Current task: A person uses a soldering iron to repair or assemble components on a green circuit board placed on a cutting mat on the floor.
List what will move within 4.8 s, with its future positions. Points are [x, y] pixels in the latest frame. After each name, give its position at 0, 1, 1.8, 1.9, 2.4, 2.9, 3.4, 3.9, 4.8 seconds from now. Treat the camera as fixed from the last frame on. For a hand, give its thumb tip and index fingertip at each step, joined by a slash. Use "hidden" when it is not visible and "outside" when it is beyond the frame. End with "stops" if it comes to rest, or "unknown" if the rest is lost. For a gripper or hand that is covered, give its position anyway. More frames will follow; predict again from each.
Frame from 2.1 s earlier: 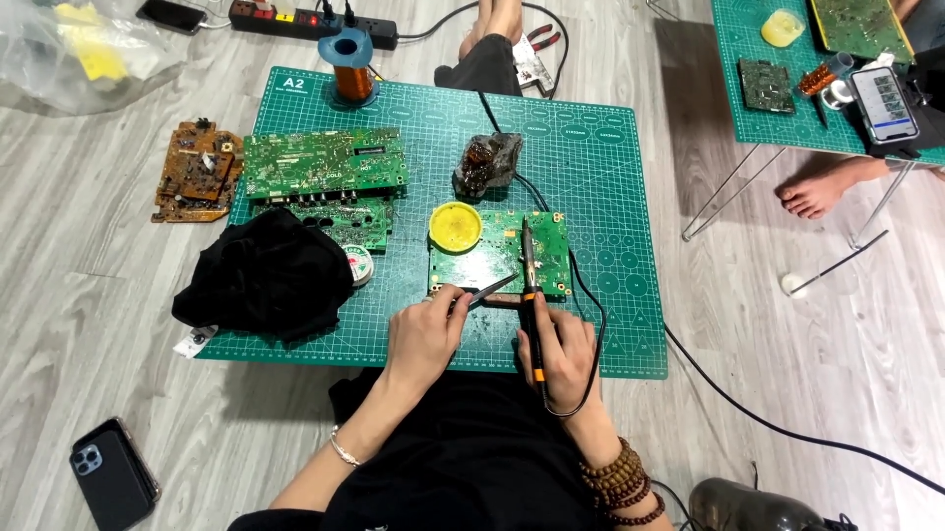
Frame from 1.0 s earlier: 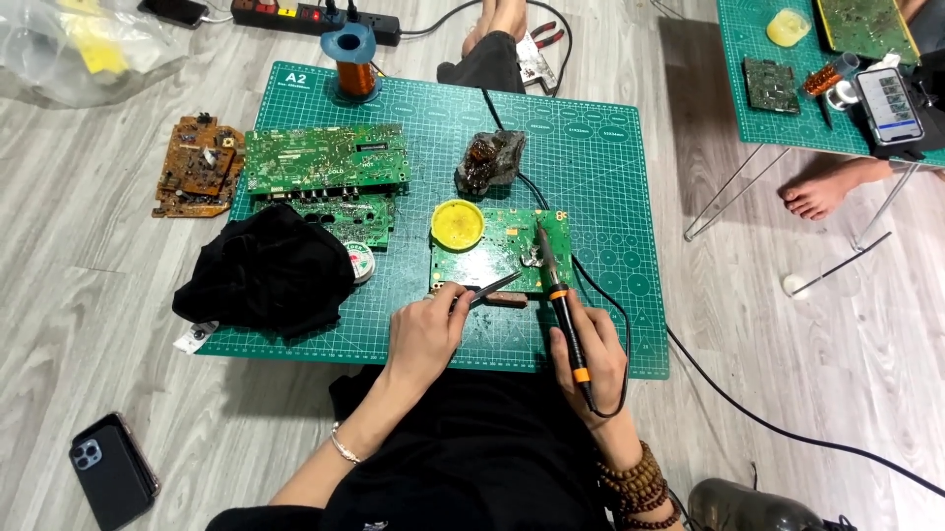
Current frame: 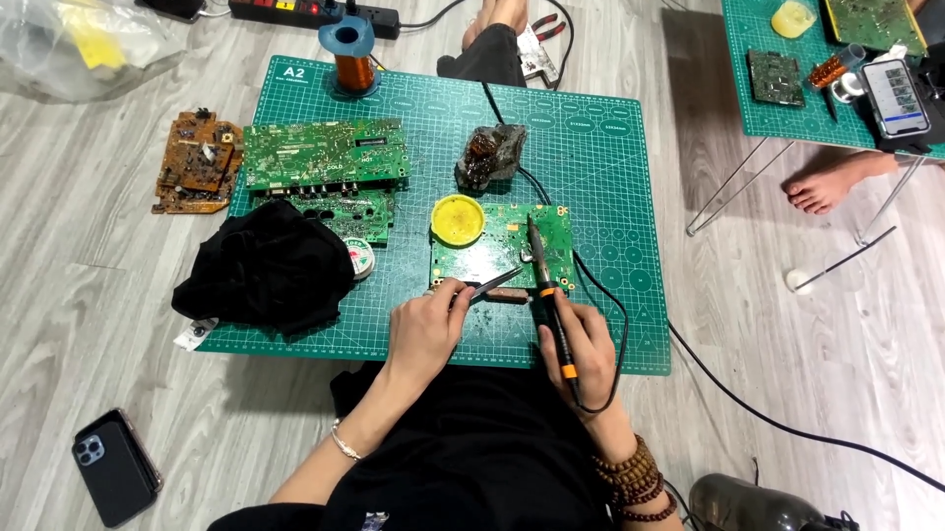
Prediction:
right hand: [544, 327]/[553, 288] [546, 333]/[552, 309] [545, 330]/[551, 310] [546, 330]/[551, 310] [547, 330]/[552, 310] [545, 330]/[550, 312] [547, 330]/[552, 311] [545, 330]/[550, 310] [554, 335]/[565, 321]

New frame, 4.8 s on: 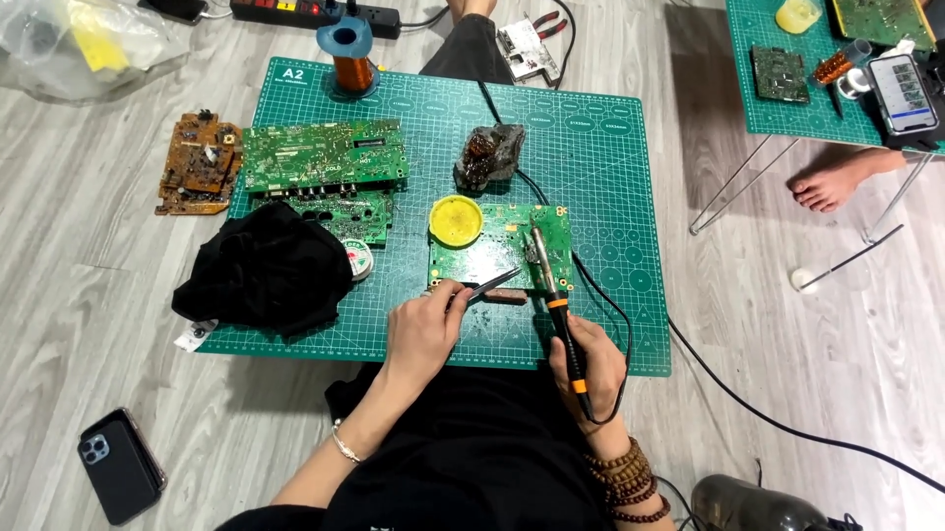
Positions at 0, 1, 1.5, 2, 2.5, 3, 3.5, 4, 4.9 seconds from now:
black and orange soldering iron: [558, 308] [542, 305] [542, 303] [542, 304] [542, 299] [544, 305] [559, 301] [582, 313] [571, 324]
left hand: [470, 293]/[463, 298] [473, 282]/[467, 289] [480, 280]/[481, 289] [484, 281]/[484, 293] [485, 282]/[486, 296] [485, 281]/[485, 296] [484, 280]/[484, 295] [484, 280]/[485, 297] [483, 281]/[483, 283]
right hand: [553, 337]/[564, 322] [535, 332]/[548, 314] [535, 333]/[548, 315] [535, 333]/[548, 318] [532, 328]/[547, 314] [536, 335]/[549, 317] [557, 334]/[566, 314] [608, 337]/[599, 326] [585, 353]/[589, 338]

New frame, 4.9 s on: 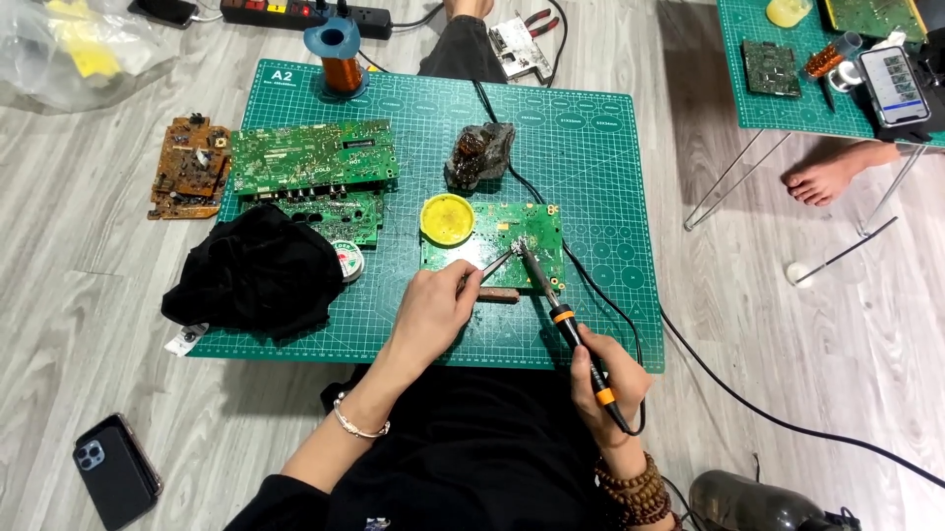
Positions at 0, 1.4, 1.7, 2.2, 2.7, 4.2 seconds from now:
black and orange soldering iron: [564, 319] [583, 310] [573, 306] [560, 311] [561, 322] [568, 320]
left hand: [476, 277]/[476, 280] [476, 275]/[478, 291] [476, 276]/[477, 290] [474, 278]/[475, 283] [475, 277]/[476, 282] [470, 256]/[465, 254]
right hand: [578, 347]/[582, 332] [621, 325]/[601, 316] [604, 321]/[589, 312] [572, 341]/[577, 321] [562, 354]/[572, 337] [578, 348]/[585, 336]

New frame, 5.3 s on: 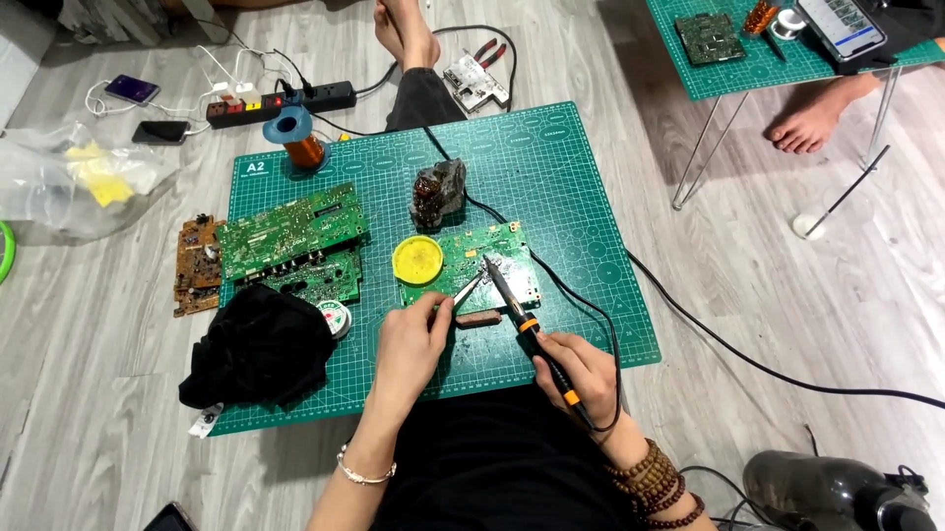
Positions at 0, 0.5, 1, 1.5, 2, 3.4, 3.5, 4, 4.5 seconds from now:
black and orange soldering iron: [530, 327] [551, 316] [542, 322] [569, 291] [586, 284] [577, 283] stops
metal tweezers: [464, 292] [451, 286] [459, 288] [447, 296] [461, 305] [452, 305] stops
left hand: [446, 304]/[451, 310] [437, 302]/[434, 301] [443, 301]/[440, 298] [428, 316]/[429, 305] [440, 319]/[446, 320] [432, 318]/[440, 319] stops
right hand: [536, 355]/[535, 338] [566, 342]/[569, 326] [561, 346]/[559, 327] [596, 299]/[587, 287] [627, 268]/[610, 282] [609, 267]/[604, 287] stops

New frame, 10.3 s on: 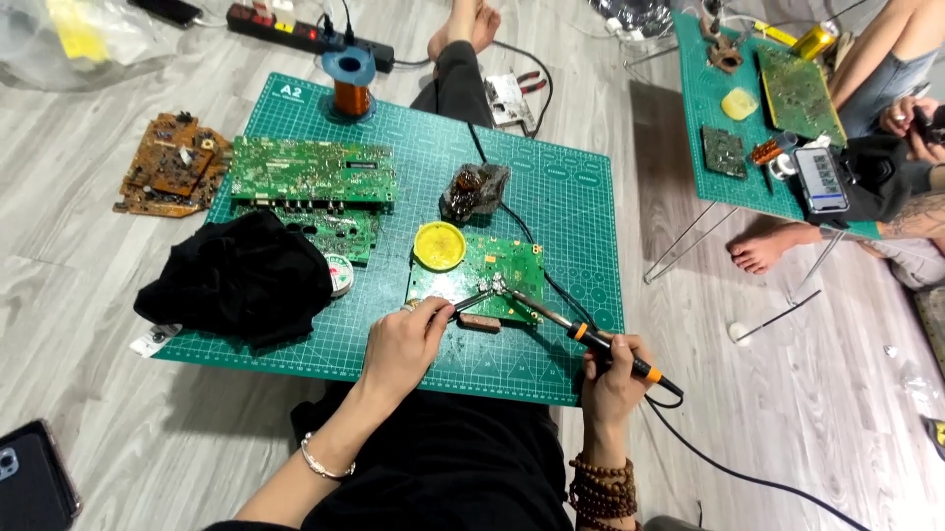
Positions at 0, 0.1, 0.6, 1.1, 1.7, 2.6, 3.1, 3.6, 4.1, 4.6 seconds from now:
metal tweezers: [467, 302] [467, 304] [462, 307] [464, 304] [466, 295] [470, 297] [447, 326] stops
right hand: [621, 335]/[605, 346] [614, 331]/[599, 348] [598, 337]/[586, 347] [607, 332]/[595, 340] [607, 331]/[595, 338] [617, 326]/[602, 331] [617, 319]/[603, 322] [619, 326]/[603, 327] [620, 333]/[605, 335] [631, 336]/[619, 339]

